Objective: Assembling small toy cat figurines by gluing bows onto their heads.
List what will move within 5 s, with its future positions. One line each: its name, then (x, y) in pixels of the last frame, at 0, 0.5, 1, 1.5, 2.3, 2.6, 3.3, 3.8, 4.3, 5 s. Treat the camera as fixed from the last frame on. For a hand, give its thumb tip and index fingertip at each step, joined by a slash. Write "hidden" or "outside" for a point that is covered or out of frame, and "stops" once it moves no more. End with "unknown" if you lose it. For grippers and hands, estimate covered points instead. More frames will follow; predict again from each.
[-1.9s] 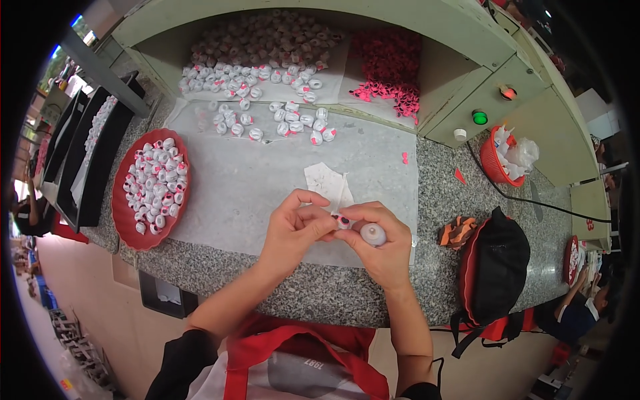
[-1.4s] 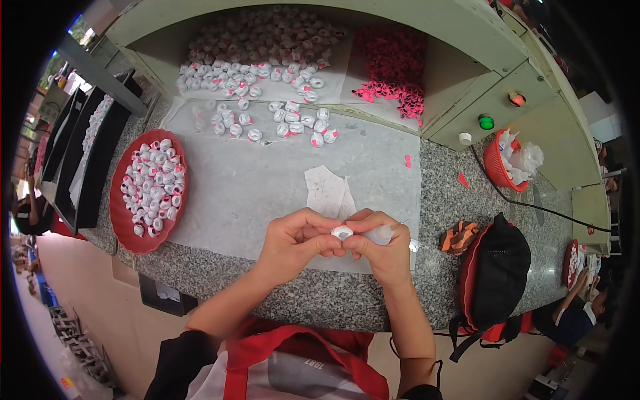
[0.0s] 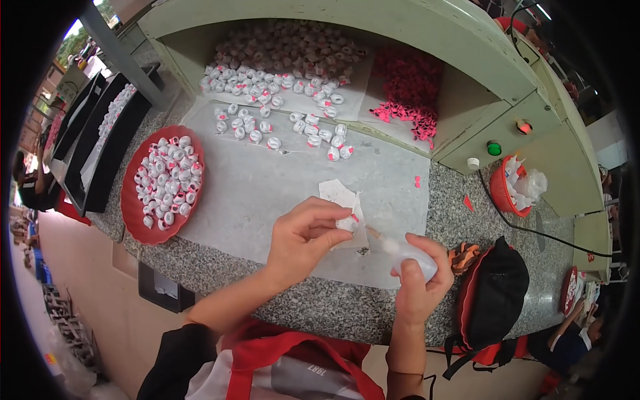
translucent glue bottle: (410, 258) (394, 282) (394, 284) (394, 284) (395, 284) (435, 207) (396, 243) (394, 251) (389, 252) (392, 244)
white toy cat head: (347, 223) (344, 225) (344, 226) (347, 226) (347, 225) (348, 226) (349, 221) (350, 228) (355, 233) (358, 237)
small pink bow piece: (417, 181) (417, 181) (417, 181) (417, 181) (417, 181) (417, 181) (358, 229) (349, 234) hidden hidden
left hand: (342, 233)/(346, 207) (340, 237)/(340, 212) (340, 238)/(342, 214) (341, 239)/(343, 212) (339, 239)/(342, 211) (342, 239)/(346, 214) (346, 235)/(347, 213) (347, 242)/(350, 219) (347, 240)/(356, 221) (346, 245)/(352, 228)
right hand: (400, 261)/(413, 240) (378, 274)/(392, 261) (379, 273)/(391, 261) unknown

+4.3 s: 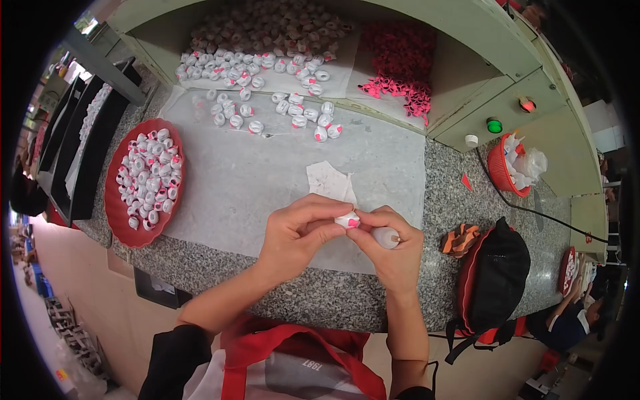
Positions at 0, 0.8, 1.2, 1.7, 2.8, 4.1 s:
translucent glue bottle: (385, 237) (388, 229) (375, 226) (401, 227) (418, 215) (395, 272)
white toy cat head: (334, 131) (334, 131) (334, 131) (334, 131) (325, 168) (334, 215)
left hand: (338, 226)/(347, 206) (338, 232)/(343, 213) (326, 230)/(331, 212) (212, 134)/(211, 115) (325, 170)/(328, 155) (328, 229)/(331, 198)
right hand: (353, 231)/(357, 214) (352, 231)/(358, 215) (338, 226)/(344, 216) (368, 215)/(370, 210) (393, 211)/(410, 192) (378, 268)/(392, 252)

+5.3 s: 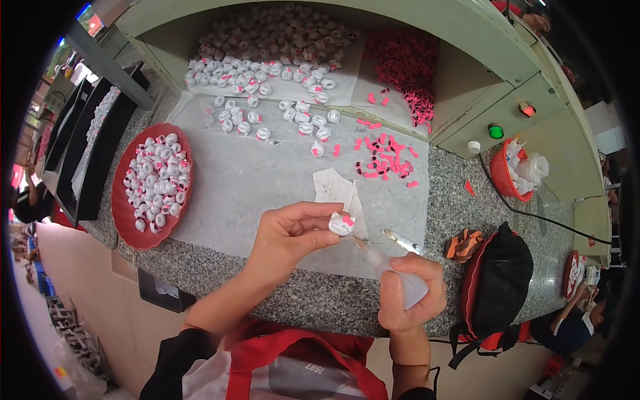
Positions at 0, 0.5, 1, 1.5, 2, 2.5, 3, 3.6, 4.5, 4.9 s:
translucent glue bottle: (403, 283) (405, 282) (402, 261) (376, 174) (387, 238) (379, 236) (384, 241) (385, 235) (386, 223) (392, 222)
white toy cat head: (341, 223) (342, 223) (338, 219) (311, 191) (341, 217) (340, 218) (342, 230) (345, 225) hidden hidden
white toy cat head: (317, 149) (317, 149) (317, 149) (317, 149) (317, 149) (317, 149) (317, 149) (317, 149) (328, 183) (334, 202)
left hand: (335, 239)/(339, 206) (335, 238)/(341, 207) (332, 232)/(336, 205) (317, 206)/(314, 178) (335, 233)/(342, 205) (335, 227)/(342, 205) (333, 234)/(336, 217) (337, 232)/(338, 213) (315, 155)/(317, 139) (322, 203)/(338, 183)
right hand: (384, 271)/(402, 258) (388, 273)/(398, 261) (393, 252)/(398, 241) (369, 179)/(376, 177) (354, 229)/(359, 222) (346, 230)/(351, 216) (347, 242)/(352, 224) (350, 233)/(353, 220) (356, 213)/(361, 205) (380, 226)/(398, 201)

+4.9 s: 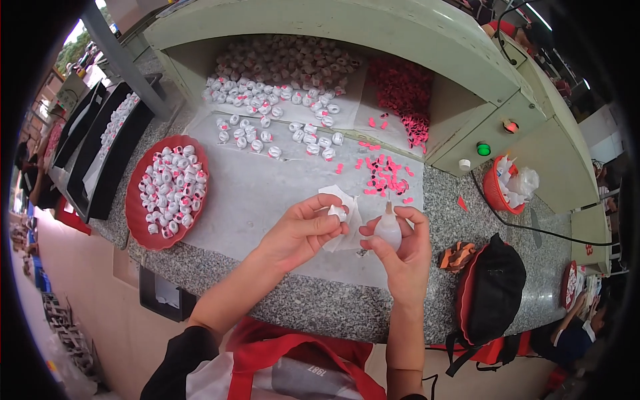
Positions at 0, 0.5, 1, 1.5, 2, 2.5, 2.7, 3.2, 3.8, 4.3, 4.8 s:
translucent glue bottle: (388, 231) (398, 275) (394, 274) (393, 274) (393, 276) (396, 278) (390, 230) (365, 203) (403, 239) (391, 243) (383, 238)
white toy cat head: (338, 213) (346, 222) (343, 224) (343, 223) (343, 223) (342, 222) (325, 202) (304, 189) (343, 216) (351, 226) (351, 224)
small pink bow piece: hidden hidden hidden hidden hidden hidden hidden hidden (366, 226) (350, 234) hidden
left hand: (327, 214)/(342, 197) (342, 233)/(343, 207) (340, 235)/(343, 211) (339, 235)/(343, 211) (338, 236)/(340, 210) (337, 236)/(341, 208) (325, 219)/(325, 191) (306, 202)/(301, 177) (342, 227)/(342, 204) (344, 239)/(351, 217) (344, 230)/(351, 215)
right hand: (378, 235)/(393, 213) (384, 267)/(400, 252) (379, 265)/(394, 252) (380, 266)/(390, 256) (378, 268)/(391, 255) (381, 269)/(391, 256) (381, 231)/(383, 223) (356, 203)/(361, 197) (371, 231)/(375, 224) (360, 236)/(369, 231) (355, 234)/(360, 223)

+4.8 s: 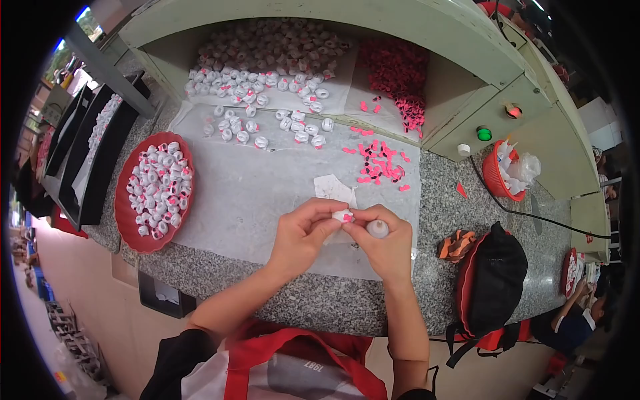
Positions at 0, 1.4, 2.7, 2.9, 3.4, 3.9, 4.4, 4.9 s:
translucent glue bottle: (377, 229) (369, 228) (388, 269) (388, 270) (389, 271) stops
white toy cat head: (318, 141) (318, 141) (331, 217) stops
left hand: (336, 223)/(343, 206) (190, 169)/(189, 154) (330, 229)/(329, 205) stops
right hand: (348, 226)/(353, 214) (338, 226)/(342, 217) (371, 261)/(387, 246) (371, 265)/(386, 249) (371, 265)/(381, 253) (375, 261)/(388, 248) (377, 263)/(392, 249) (376, 262)/(385, 250)

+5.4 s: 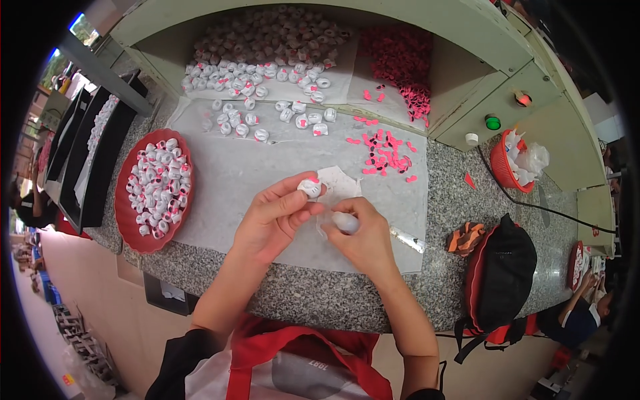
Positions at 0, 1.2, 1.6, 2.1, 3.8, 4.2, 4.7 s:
translucent glue bottle: (345, 221) (407, 266) (403, 270) (404, 271) (433, 218) stops
white toy cat head: (310, 187) (329, 210) (332, 212) (333, 214) (341, 201) (335, 191) (337, 188)
white tissue: (338, 187) (354, 236) stops
left hand: (298, 194)/(311, 175) (327, 228)/(327, 191) (329, 231)/(331, 195) (330, 232)/(332, 197) (338, 215)/(341, 190) (333, 205)/(334, 182) (333, 199)/(334, 176)
right hand: (338, 225)/(344, 213) (388, 259)/(405, 240) (379, 264)/(399, 246) (380, 264)/(397, 248) (338, 347)/(337, 337) (337, 320)/(340, 315) (351, 307)/(358, 306)

